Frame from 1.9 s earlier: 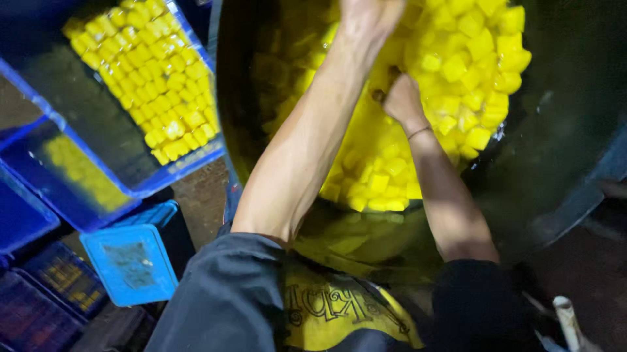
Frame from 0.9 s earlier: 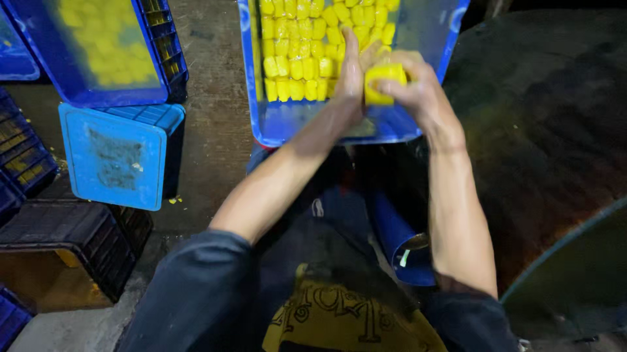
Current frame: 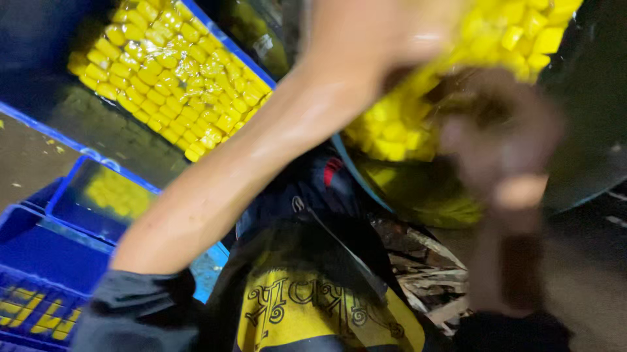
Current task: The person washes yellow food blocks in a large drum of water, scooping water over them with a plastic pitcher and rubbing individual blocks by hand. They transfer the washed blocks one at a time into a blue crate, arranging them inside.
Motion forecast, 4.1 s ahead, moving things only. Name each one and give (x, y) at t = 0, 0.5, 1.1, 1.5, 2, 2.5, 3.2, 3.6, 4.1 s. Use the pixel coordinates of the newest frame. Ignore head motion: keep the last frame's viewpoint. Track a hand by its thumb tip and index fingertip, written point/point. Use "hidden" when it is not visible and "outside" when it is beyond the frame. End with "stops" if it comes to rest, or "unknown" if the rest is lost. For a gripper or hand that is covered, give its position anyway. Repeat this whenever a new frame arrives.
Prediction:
bunch of yellow food blocks: hidden hidden outside outside outside (234, 27) hidden hidden hidden
bunch of yellow food blocks: hidden hidden hidden hidden hidden (345, 110) (161, 127) hidden hidden
left hand: (396, 20)/(377, 8) (363, 110)/(360, 107) (390, 26)/(381, 6) outside unknown
right hand: (410, 123)/(421, 95) (400, 118)/(396, 107) outside outside (401, 42)/(407, 21) (347, 139)/(337, 85) (151, 141)/(159, 124) (168, 138)/(162, 115) (434, 89)/(438, 70)

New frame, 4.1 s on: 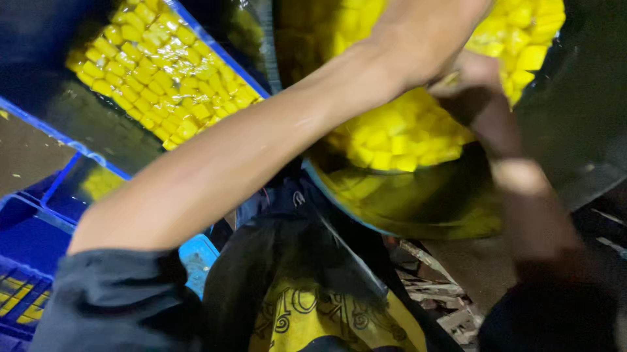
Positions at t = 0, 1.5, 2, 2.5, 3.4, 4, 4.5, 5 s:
bunch of yellow food blocks: hidden outside outside (220, 2) (216, 117) hidden hidden hidden
bunch of yellow food blocks: hidden hidden hidden (342, 64) (223, 87) hidden hidden hidden
left hand: (458, 57)/(463, 45) outside unknown
right hand: (425, 86)/(429, 67) outside outside (350, 89)/(341, 38) (201, 100)/(203, 66) (287, 207)/(282, 157) (392, 105)/(388, 94) outside

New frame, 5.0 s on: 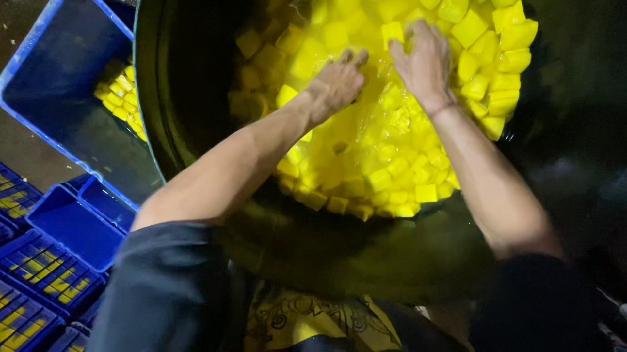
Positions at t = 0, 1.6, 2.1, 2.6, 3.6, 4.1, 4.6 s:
bunch of yellow food blocks: hidden hidden (174, 193) (159, 140) hidden hidden hidden
right hand: (392, 48)/(402, 37) (301, 73)/(310, 68) (176, 206)/(167, 165) (151, 152)/(159, 136) (304, 197)/(306, 176) (362, 163)/(370, 152) (361, 109)/(365, 104)

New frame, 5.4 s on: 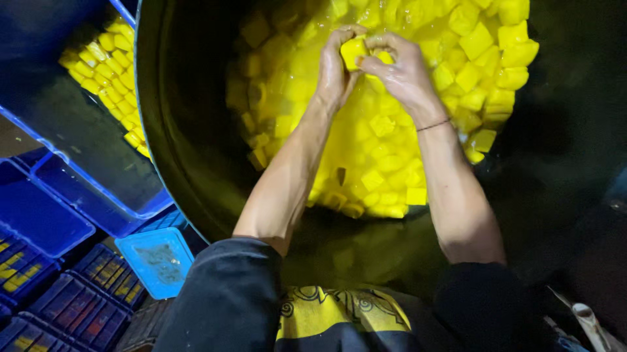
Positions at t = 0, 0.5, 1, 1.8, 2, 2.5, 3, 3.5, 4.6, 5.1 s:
bunch of yellow food blocks: (357, 53) (270, 55) (153, 57) (177, 107) (179, 114) hidden hidden hidden hidden hidden
bunch of yellow food blocks: hidden hidden (227, 139) (159, 72) (180, 100) hidden hidden hidden hidden hidden
right hand: (364, 61)/(368, 44) (339, 47)/(347, 32) (226, 157)/(222, 121) (147, 87)/(157, 64) (163, 106)/(169, 76) (174, 240)/(179, 203) (368, 168)/(366, 163) (374, 42)/(396, 33) outside (376, 37)/(381, 18)

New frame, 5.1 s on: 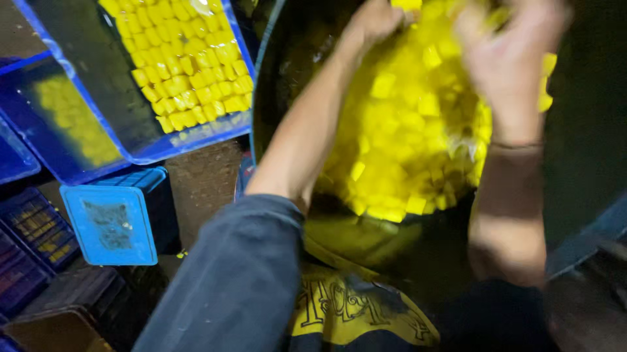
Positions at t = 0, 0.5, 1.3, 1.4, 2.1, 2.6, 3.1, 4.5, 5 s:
bunch of yellow food blocks: hidden hidden (377, 70) (392, 51) (329, 14) outside (191, 129) hidden hidden
bunch of yellow food blocks: hidden hidden (408, 11) (427, 37) hidden hidden hidden hidden hidden
bunch of yellow food blocks: hidden hidden hidden hidden hidden (358, 27) (194, 111) hidden hidden
left hand: (423, 11)/(415, 11) (379, 109)/(388, 103) (387, 54)/(393, 57) (393, 26)/(404, 25) unknown
right hand: (444, 52)/(452, 37) (396, 119)/(401, 102) (400, 11)/outside (429, 40)/(439, 22) outside (360, 32)/outside (169, 142)/(162, 77) (398, 175)/(405, 166) (382, 157)/(381, 150)

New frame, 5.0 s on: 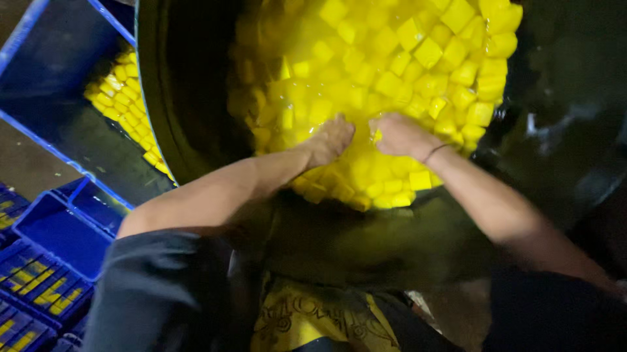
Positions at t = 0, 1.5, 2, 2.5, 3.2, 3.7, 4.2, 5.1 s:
bunch of yellow food blocks: hidden hidden (247, 100) (142, 167) hidden hidden hidden hidden
right hand: (379, 138)/(376, 132) (343, 23)/(347, 24) (247, 114)/(237, 79) (143, 187)/(129, 149) (125, 135)/(136, 118) (219, 212)/(232, 190) (384, 134)/(378, 118) (384, 29)/(385, 4)

